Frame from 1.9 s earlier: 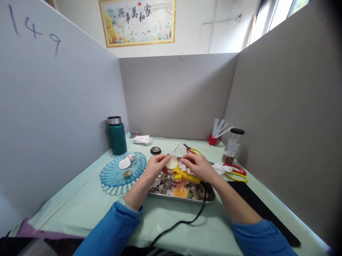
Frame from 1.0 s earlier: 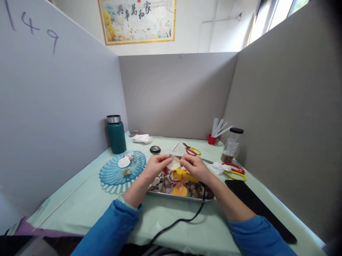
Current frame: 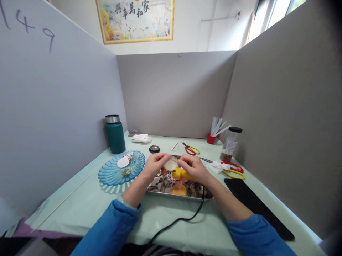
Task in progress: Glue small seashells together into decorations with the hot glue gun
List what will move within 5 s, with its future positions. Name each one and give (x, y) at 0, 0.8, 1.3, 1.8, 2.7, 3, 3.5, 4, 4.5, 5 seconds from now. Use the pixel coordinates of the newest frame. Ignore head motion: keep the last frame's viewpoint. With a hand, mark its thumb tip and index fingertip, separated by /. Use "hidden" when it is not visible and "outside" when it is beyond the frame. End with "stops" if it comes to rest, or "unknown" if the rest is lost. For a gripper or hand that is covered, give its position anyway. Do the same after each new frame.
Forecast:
left hand: (171, 155)/(173, 161) (171, 157)/(173, 159) (173, 159)/(174, 158) (172, 158)/(173, 157) (174, 161)/(177, 159) (174, 163)/(177, 159) (174, 160)/(175, 161) (173, 158)/(174, 160) stops
right hand: (179, 162)/(182, 169) (179, 161)/(180, 165) (181, 159)/(181, 163) (180, 161)/(180, 163) (180, 162)/(177, 157) (180, 161)/(177, 158) (178, 162)/(176, 159) (178, 162)/(175, 157) (179, 160)/(179, 157) (180, 160)/(179, 162)

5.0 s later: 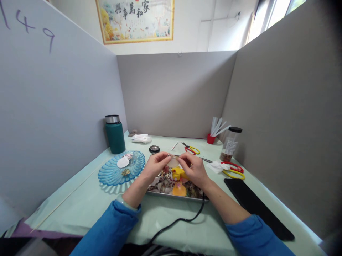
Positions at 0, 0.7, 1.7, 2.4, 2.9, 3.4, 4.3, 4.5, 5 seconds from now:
right hand: (180, 160)/(180, 162) (180, 161)/(179, 163) (180, 161)/(180, 165) (178, 161)/(179, 165) (179, 161)/(182, 169) (179, 160)/(183, 170) (178, 160)/(183, 171) (178, 160)/(180, 167) (178, 160)/(180, 164)

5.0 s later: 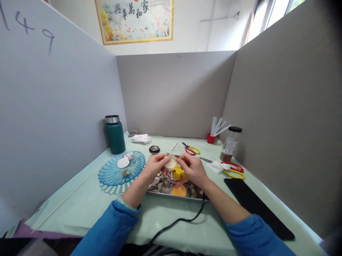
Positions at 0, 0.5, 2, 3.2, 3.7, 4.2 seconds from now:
cream scallop shell decoration: (172, 163) (172, 163) (165, 153) stops
yellow hot glue gun: (179, 173) (179, 173) (192, 146) (180, 158) stops
left hand: (172, 158)/(173, 162) (172, 158)/(173, 161) (164, 153)/(165, 154) stops
right hand: (178, 160)/(180, 164) (178, 160)/(180, 166) (186, 157)/(183, 153) (181, 166)/(179, 166) (181, 166)/(177, 163) (181, 166)/(178, 163)

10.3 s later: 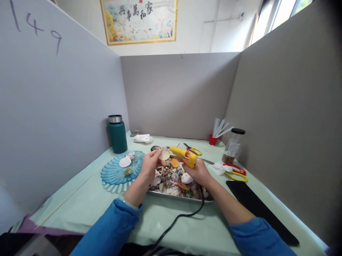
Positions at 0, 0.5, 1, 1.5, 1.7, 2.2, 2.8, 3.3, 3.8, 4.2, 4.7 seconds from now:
cream scallop shell decoration: (165, 154) (167, 157) (166, 157) (166, 156) (165, 156) (163, 154) (161, 152) (167, 156) (173, 162) stops
yellow hot glue gun: (185, 155) (182, 158) (182, 158) (181, 159) (181, 159) (181, 159) (182, 158) (179, 174) (181, 176) stops
left hand: (164, 150)/(165, 153) (167, 153)/(168, 155) (166, 151)/(167, 153) (165, 151)/(167, 154) (165, 151)/(166, 154) (163, 150)/(164, 152) (159, 149)/(161, 151) (166, 152)/(167, 154) (172, 158)/(175, 161) stops
right hand: (183, 165)/(180, 162) (183, 166)/(180, 164) (183, 167)/(180, 165) (184, 168)/(181, 167) (184, 168)/(182, 167) (185, 168)/(185, 168) (185, 166)/(183, 165) (179, 180)/(181, 173) (180, 161)/(181, 165) (181, 162)/(182, 168) (180, 163)/(183, 170)

